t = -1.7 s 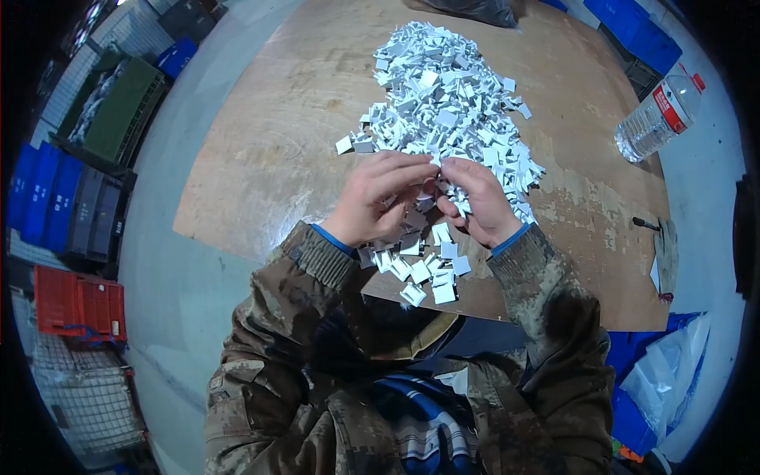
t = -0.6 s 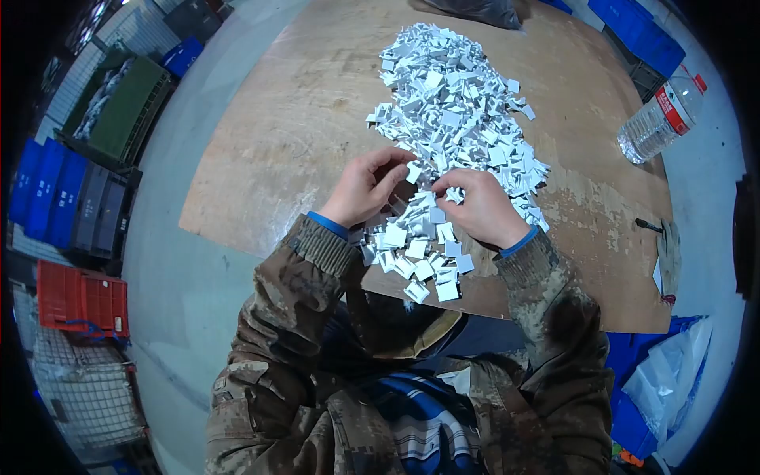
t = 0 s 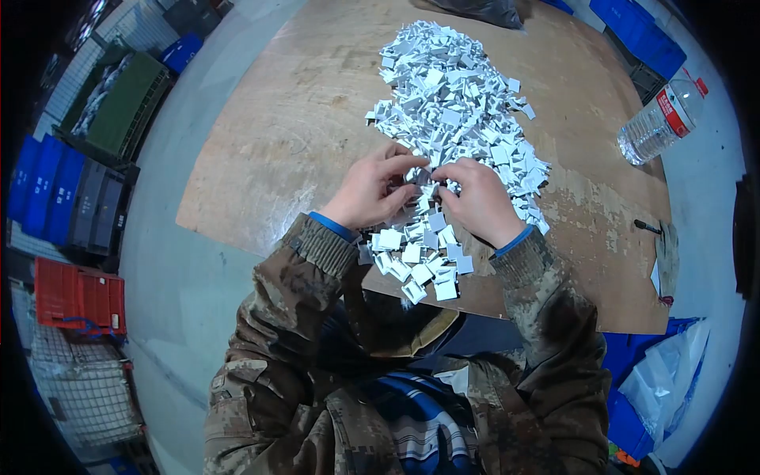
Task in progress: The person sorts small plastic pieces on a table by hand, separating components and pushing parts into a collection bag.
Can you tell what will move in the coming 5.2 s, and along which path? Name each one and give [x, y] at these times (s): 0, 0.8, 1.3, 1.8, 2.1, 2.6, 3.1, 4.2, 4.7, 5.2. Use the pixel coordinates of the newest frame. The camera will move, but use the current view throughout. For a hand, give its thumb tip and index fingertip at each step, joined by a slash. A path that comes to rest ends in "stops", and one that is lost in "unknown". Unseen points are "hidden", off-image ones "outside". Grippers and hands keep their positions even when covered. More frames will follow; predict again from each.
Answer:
handful of small white plastic pins: [451, 188] [476, 183] [446, 197] [461, 183] [450, 191] [468, 190] [452, 217] [621, 347] hidden hidden
small pile of white plastic squares: [416, 252] [416, 252] [416, 252] [416, 252] [416, 252] [416, 252] [416, 252] [416, 252] [416, 252] [414, 267]
left hand: [411, 182]/[421, 169] [409, 187]/[411, 178] [401, 176]/[400, 169] [416, 181]/[417, 166] [418, 192]/[418, 180] [404, 175]/[402, 167] [396, 175]/[395, 172] [399, 173]/[397, 172] [414, 181]/[408, 174] [415, 265]/[423, 228]
right hand: [448, 192]/[442, 182] [467, 163]/[458, 165] [435, 197]/[436, 196] [441, 175]/[440, 182] [430, 181]/[427, 181] [452, 180]/[445, 167] [432, 208]/[424, 195] [632, 337]/[623, 328] [552, 332]/[581, 305] [415, 290]/[444, 230]

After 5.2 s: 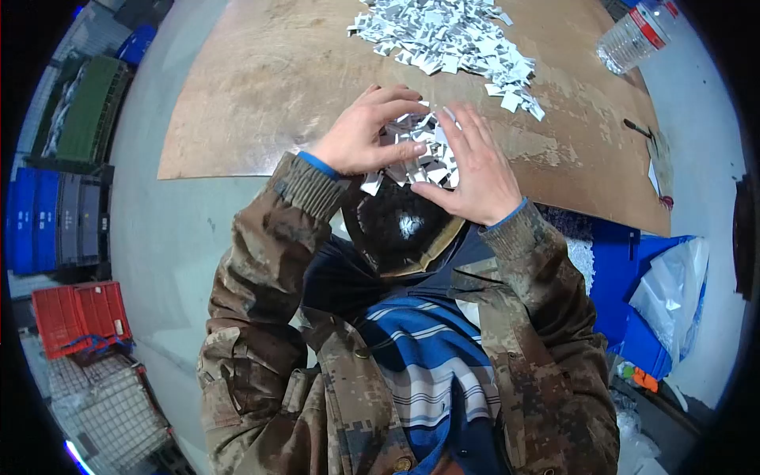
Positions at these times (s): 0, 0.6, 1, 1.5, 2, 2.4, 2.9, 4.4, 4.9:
small pile of white plastic squares: [418, 152] [420, 193] [399, 232] hidden hidden hidden hidden hidden hidden
large heap of white plastic pieces: [449, 33] [449, 33] [449, 33] [449, 33] [428, 3] [427, 11] stops
left hand: [420, 146]/[421, 111] [416, 193]/[417, 162] [395, 231]/[399, 217] [368, 85]/[341, 39] [414, 44]/[399, 14] [393, 40]/[387, 22] [411, 55]/[406, 32] [385, 59]/[389, 55] [401, 77]/[403, 67]
right hand: [422, 177]/[444, 107] [408, 222]/[417, 152] [404, 268]/[399, 209] [484, 112]/[516, 54] [443, 65]/[449, 27] [456, 44]/[462, 6] [467, 89]/[450, 54] [457, 66]/[459, 61] [449, 81]/[443, 73]

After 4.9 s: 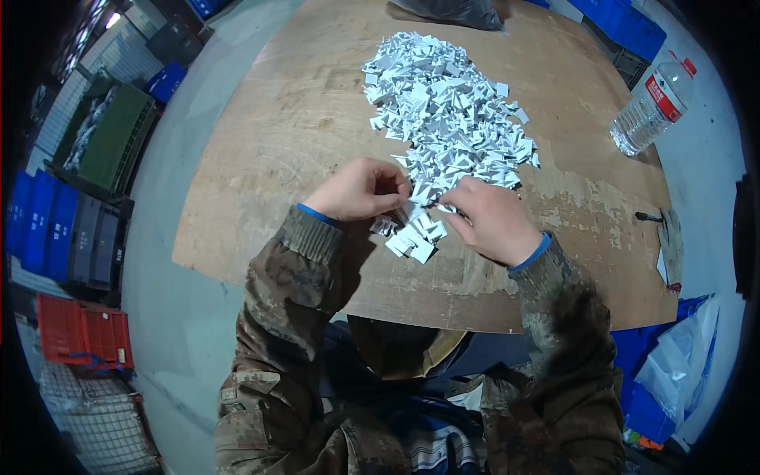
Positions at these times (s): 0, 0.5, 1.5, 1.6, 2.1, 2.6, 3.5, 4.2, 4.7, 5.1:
handful of small white plastic pins: hidden hidden [494, 196] [482, 221] [449, 192] [458, 208] [464, 216] [459, 201] [471, 204] [444, 207]
left hand: [406, 208]/[409, 196] [428, 203]/[426, 189] [405, 210]/[409, 205] [407, 215]/[411, 208] [430, 210]/[425, 200] [425, 208]/[423, 191] [409, 214]/[413, 206] [422, 203]/[421, 193] [411, 203]/[403, 201] [409, 191]/[407, 180]
right hand: [455, 211]/[449, 202] [453, 187]/[446, 180] [465, 213]/[464, 208] [470, 232]/[467, 226] [444, 203]/[442, 200] [460, 218]/[464, 208] [456, 221]/[453, 213] [451, 205]/[450, 200] [453, 190]/[457, 187] [439, 217]/[441, 206]

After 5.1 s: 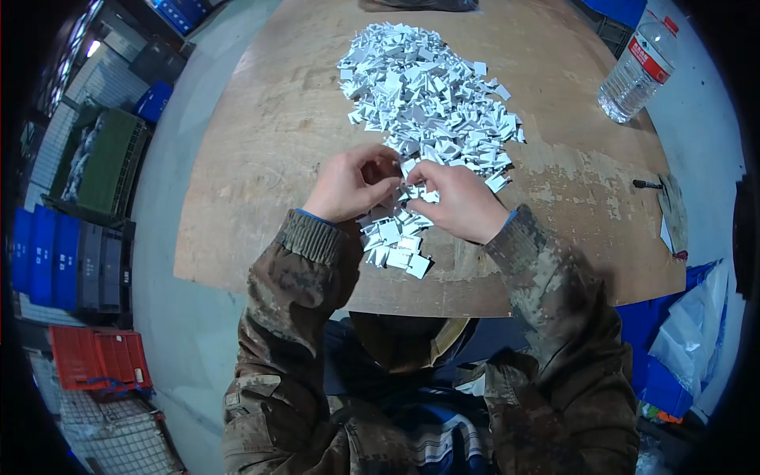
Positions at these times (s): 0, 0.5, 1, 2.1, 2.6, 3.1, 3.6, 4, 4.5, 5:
handful of small white plastic pins: [427, 194] [430, 188] [471, 181] [442, 188] [459, 174] [457, 175] [453, 180] [463, 177] [452, 171] [433, 175]
white plastic square piece: hidden hidden hidden hidden hidden hidden [427, 158] [422, 160] [411, 147] hidden
left hand: [391, 181]/[388, 170] [396, 190]/[401, 179] [413, 171]/[415, 168] [405, 181]/[406, 185] [382, 174]/[378, 168] [404, 187]/[409, 174] [424, 167]/[425, 142] [418, 172]/[412, 170] [404, 151]/[397, 158] [403, 183]/[400, 175]
right hand: [423, 204]/[424, 192] [420, 187]/[419, 172] [459, 162]/[448, 160] [421, 196]/[417, 179] [449, 166]/[435, 162] [440, 182]/[433, 169] [436, 154]/[416, 150] [441, 147]/[418, 151] [426, 171]/[423, 172] [431, 185]/[441, 173]

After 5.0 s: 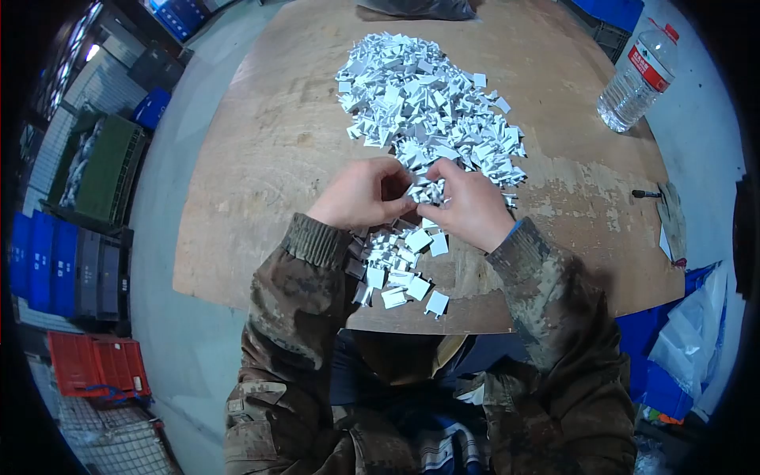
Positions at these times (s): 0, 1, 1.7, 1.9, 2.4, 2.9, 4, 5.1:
handful of small white plastic pins: [433, 192] [444, 203] [449, 186] [459, 186] [460, 187] [455, 197] [465, 191] [422, 234]
left hand: [403, 200]/[400, 193] [411, 208]/[409, 196] [405, 202]/[415, 192] [398, 207]/[404, 199] [402, 193]/[406, 179] [413, 200]/[422, 190] [421, 193]/[414, 191] [403, 187]/[401, 190]
right hand: [431, 203]/[442, 189] [437, 207]/[430, 195] [438, 181]/[431, 188] [441, 187]/[439, 193] [450, 189]/[450, 181] [442, 201]/[442, 194] [435, 197]/[439, 204] [406, 234]/[412, 229]

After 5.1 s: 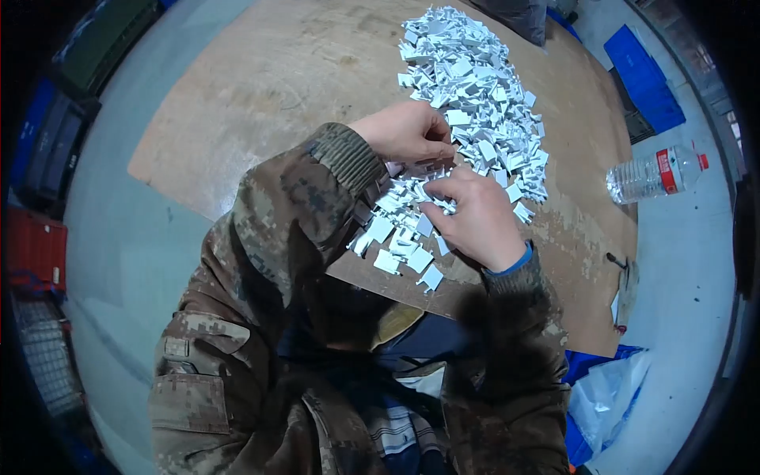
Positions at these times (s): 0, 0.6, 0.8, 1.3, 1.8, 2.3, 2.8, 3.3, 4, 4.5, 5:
handful of small white plastic pins: [445, 205] [575, 296] [590, 361] hidden hidden hidden hidden hidden hidden hidden hidden
handful of small white plastic pins: hidden hidden hidden hidden hidden hidden hidden [538, 176] [491, 192] [514, 183] [487, 187]
left hand: [442, 154]/[437, 156] [444, 153]/[437, 155] [441, 149]/[438, 151] [436, 151]/[440, 151] [460, 198]/[474, 200] [449, 161]/[451, 152] [458, 166]/[458, 159] [453, 175]/[457, 158] [453, 155]/[466, 149] [452, 173]/[456, 165] [446, 188]/[449, 177]
right hand: [430, 199]/[437, 196] [577, 278]/[573, 275] [601, 348]/[597, 346] [596, 379]/[588, 380] [517, 212]/[527, 202] [487, 167]/[501, 147] [479, 171]/[487, 154] [519, 178]/[520, 170] [491, 198]/[496, 183] [507, 177]/[501, 169] [478, 198]/[482, 182]

